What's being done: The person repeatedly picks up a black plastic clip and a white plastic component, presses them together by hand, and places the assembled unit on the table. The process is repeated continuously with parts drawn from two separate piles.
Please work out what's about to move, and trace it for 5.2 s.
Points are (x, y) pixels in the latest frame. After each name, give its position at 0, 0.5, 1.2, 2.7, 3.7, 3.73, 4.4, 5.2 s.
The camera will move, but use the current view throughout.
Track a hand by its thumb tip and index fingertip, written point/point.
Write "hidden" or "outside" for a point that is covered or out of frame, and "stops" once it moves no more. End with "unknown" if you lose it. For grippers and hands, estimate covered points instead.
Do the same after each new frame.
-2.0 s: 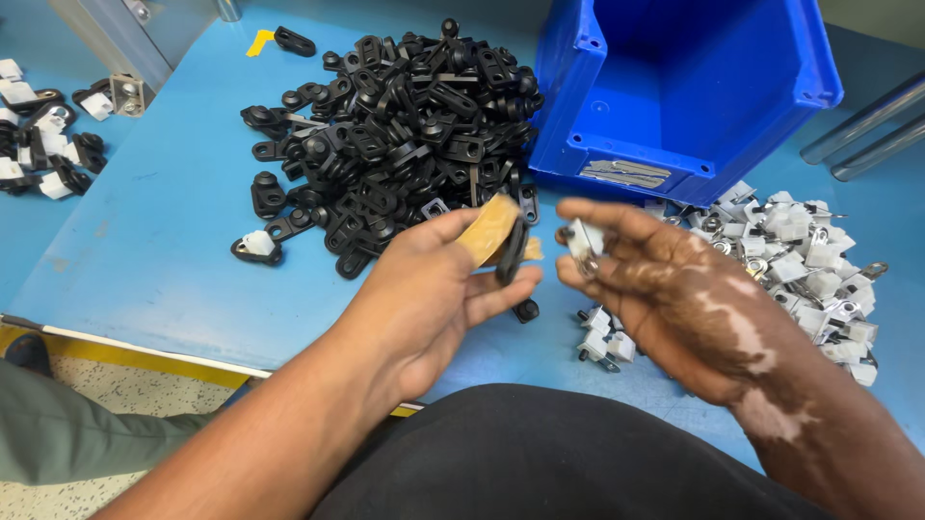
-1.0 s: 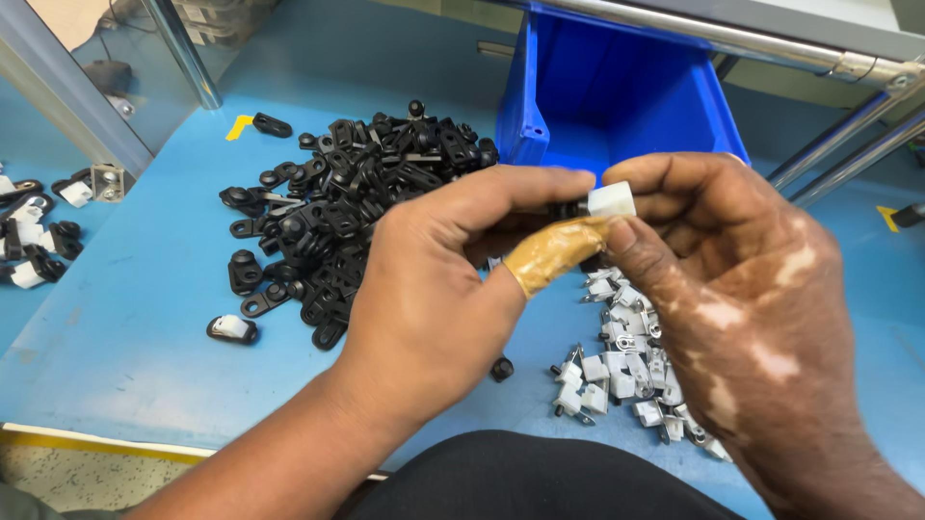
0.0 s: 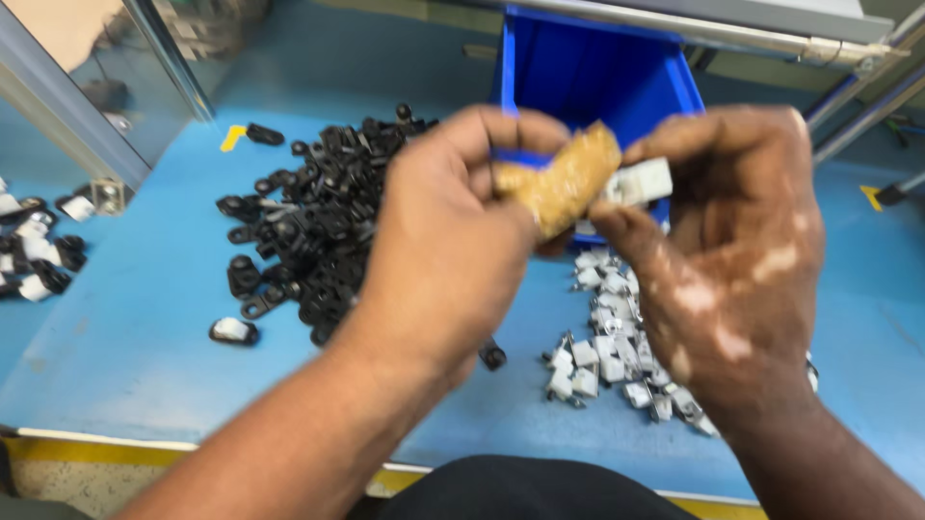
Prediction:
black plastic clip: (593, 202) (576, 157) (565, 222) (175, 327) stops
white plastic component with metal tab: (639, 183) (650, 159) (586, 211) (194, 322) stops
black plastic clip: hidden hidden hidden (387, 364) (477, 338) (480, 334) (501, 322) (509, 280)
white plastic component with metal tab: hidden hidden hidden hidden (526, 289) (523, 285) (526, 237) (580, 198)
left hand: (577, 183)/(571, 144) (539, 160)/(541, 94) (541, 197)/(571, 125) (134, 330)/(114, 319) (437, 309)/(468, 306) (440, 305)/(468, 305) (485, 292)/(481, 265) (497, 245)/(499, 200)
right hand: (602, 204)/(674, 134) (585, 171)/(611, 152) (531, 260)/(613, 208) (545, 348)/(562, 326) (523, 315)/(509, 294) (521, 314)/(505, 290) (511, 281)/(505, 250) (525, 248)/(581, 203)

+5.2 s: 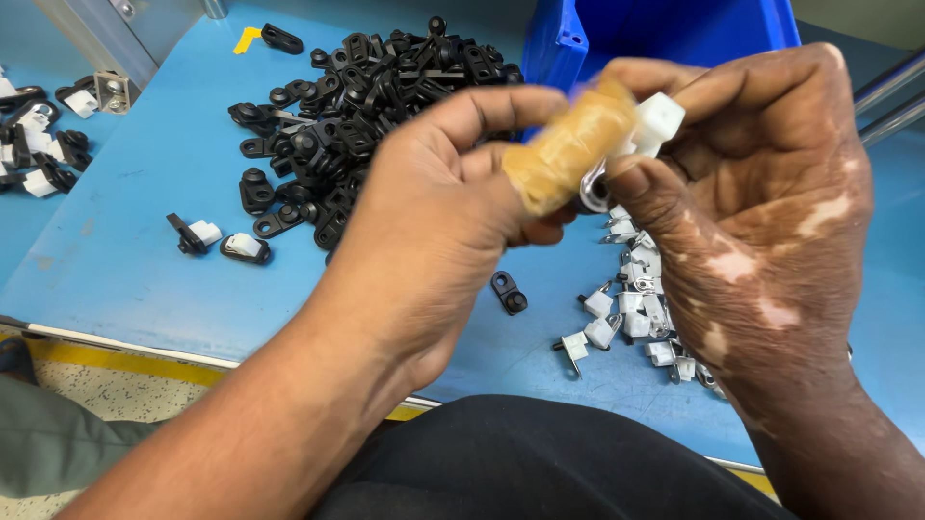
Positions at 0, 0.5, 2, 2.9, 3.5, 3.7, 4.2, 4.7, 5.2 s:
black plastic clip: (596, 188) (624, 128) (676, 133) (257, 201) (151, 219) stops
white plastic component with metal tab: (653, 123) (703, 119) (655, 181) (171, 222) stops
black plastic clip: (507, 292) (507, 292) (507, 292) (507, 292) (568, 257) (583, 224) (630, 206) (634, 187) (628, 172)
white plastic component with metal tab: (575, 345) (575, 345) (575, 345) (571, 347) (614, 223) (619, 206) (636, 156) (687, 146) (687, 124)
left hand: (560, 161)/(567, 108) (572, 126)/(569, 92) (637, 119)/(643, 82) (140, 203)/(115, 187) (546, 244)/(565, 228) (536, 213)/(570, 223) (578, 203)/(604, 152) (609, 159)/(616, 133) (585, 148)/(592, 97)
right hand: (610, 155)/(683, 107) (655, 144)/(717, 113) (600, 221)/(707, 157) (562, 374)/(563, 330) (622, 252)/(625, 208) (618, 231)/(623, 196) (627, 185)/(623, 157) (639, 177)/(727, 121) (648, 147)/(737, 106)

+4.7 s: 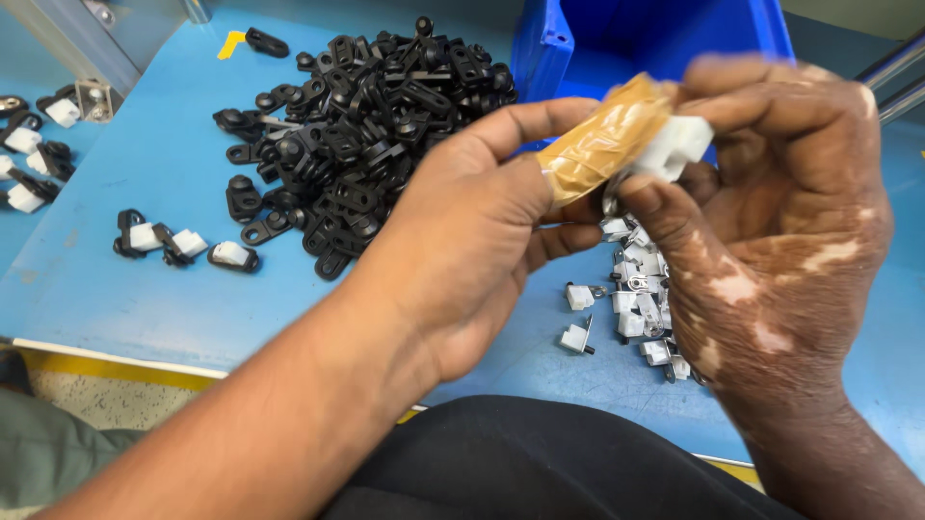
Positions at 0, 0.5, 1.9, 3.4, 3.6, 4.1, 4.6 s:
black plastic clip: (613, 194) (607, 177) (654, 84) hidden (106, 199) stops
white plastic component with metal tab: (671, 147) (670, 125) (630, 128) hidden (113, 217) stops
white plastic component with metal tab: (575, 338) (575, 338) (575, 338) (582, 319) (576, 287) (610, 257) (593, 218)
left hand: (592, 162)/(599, 135) (567, 151)/(574, 99) (595, 121)/(593, 18) (194, 184)/(174, 149) (252, 196)/(254, 171) (252, 197)/(244, 183) (256, 179)/(259, 125)
right hand: (621, 181)/(708, 123) (628, 151)/(718, 107) (613, 169)/(703, 106) (566, 343)/(566, 321) (561, 312)/(560, 282) (602, 268)/(603, 264) (597, 219)/(585, 211)

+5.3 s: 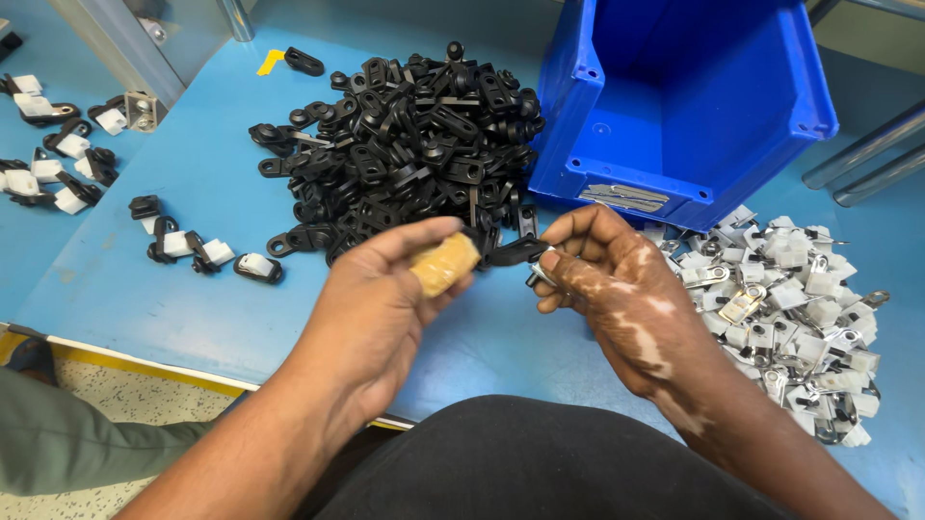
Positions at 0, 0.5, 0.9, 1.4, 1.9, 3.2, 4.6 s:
black plastic clip: (470, 243) (504, 259) (520, 200) (573, 192) (576, 218) (566, 178) hidden
white plastic component with metal tab: (545, 269) (549, 219) (565, 219) (605, 166) (623, 184) (643, 208) outside
black plastic clip: (513, 253) (514, 262) (515, 270) (517, 280) (517, 280) (517, 280) hidden
left hand: (453, 269)/(460, 226) (471, 239)/(494, 235) (478, 236)/(517, 231) (555, 209)/(580, 134) (581, 152)/(574, 131) (516, 169)/(517, 105) outside
right hand: (544, 260)/(550, 248) (551, 241)/(552, 206) (566, 242)/(579, 196) (593, 194)/(603, 158) (610, 210)/(670, 156) (585, 205)/(640, 163) outside

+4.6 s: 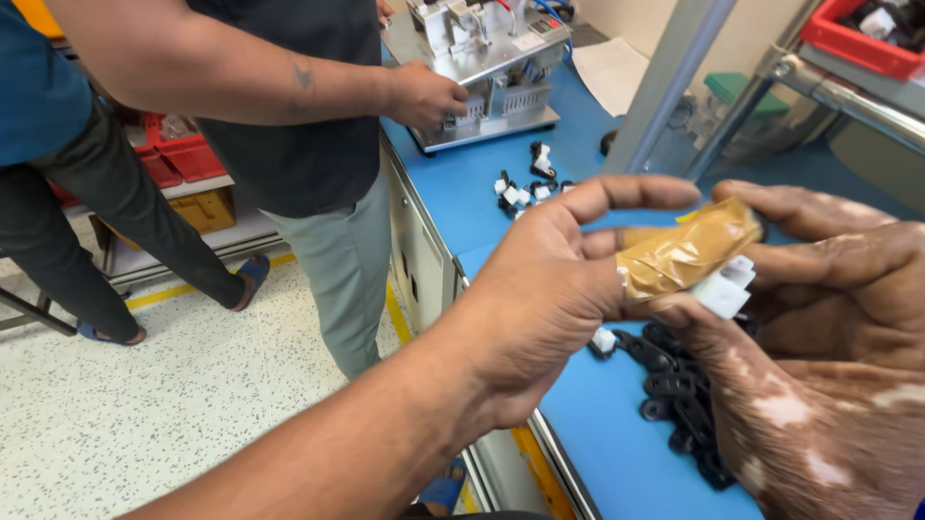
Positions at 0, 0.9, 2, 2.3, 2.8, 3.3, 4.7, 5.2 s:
black plastic clip: hidden (830, 393) (598, 283) stops
white plastic component with metal tab: (721, 287) (811, 413) (583, 283) stops
left hand: (668, 262)/(682, 205) (802, 393)/(822, 360) outside outside outside outside outside outside
right hand: (663, 306)/(734, 257) (803, 424)/(887, 397) outside outside outside outside outside outside

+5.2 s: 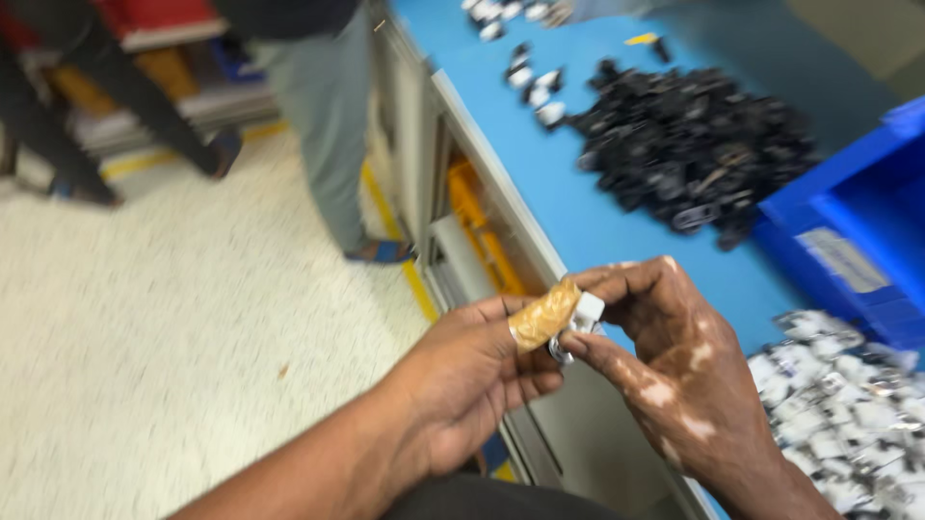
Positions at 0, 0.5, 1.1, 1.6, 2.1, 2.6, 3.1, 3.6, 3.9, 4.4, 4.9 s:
black plastic clip: (561, 344) outside outside (301, 223) (548, 50) outside (856, 63) (844, 43) (793, 10) (727, 88) (630, 35)
white plastic component with metal tab: (584, 312) outside outside (317, 217) (656, 30) outside (829, 74) (813, 52) (778, 30) (716, 106) hidden
left hand: (550, 316)/(552, 312) outside outside (281, 205)/(301, 166) (616, 27)/outside outside (823, 65)/(861, 44) (786, 64)/(818, 50) (729, 26)/outside (688, 71)/(706, 77) (648, 54)/(654, 40)
right hand: (575, 341)/(600, 301) outside/(119, 504) outside (271, 233)/(339, 198) (619, 30)/(653, 18) outside (775, 82)/(877, 77) (758, 56)/(849, 53) (734, 29)/(824, 26) (673, 129)/(726, 113) (716, 296)/(755, 310)

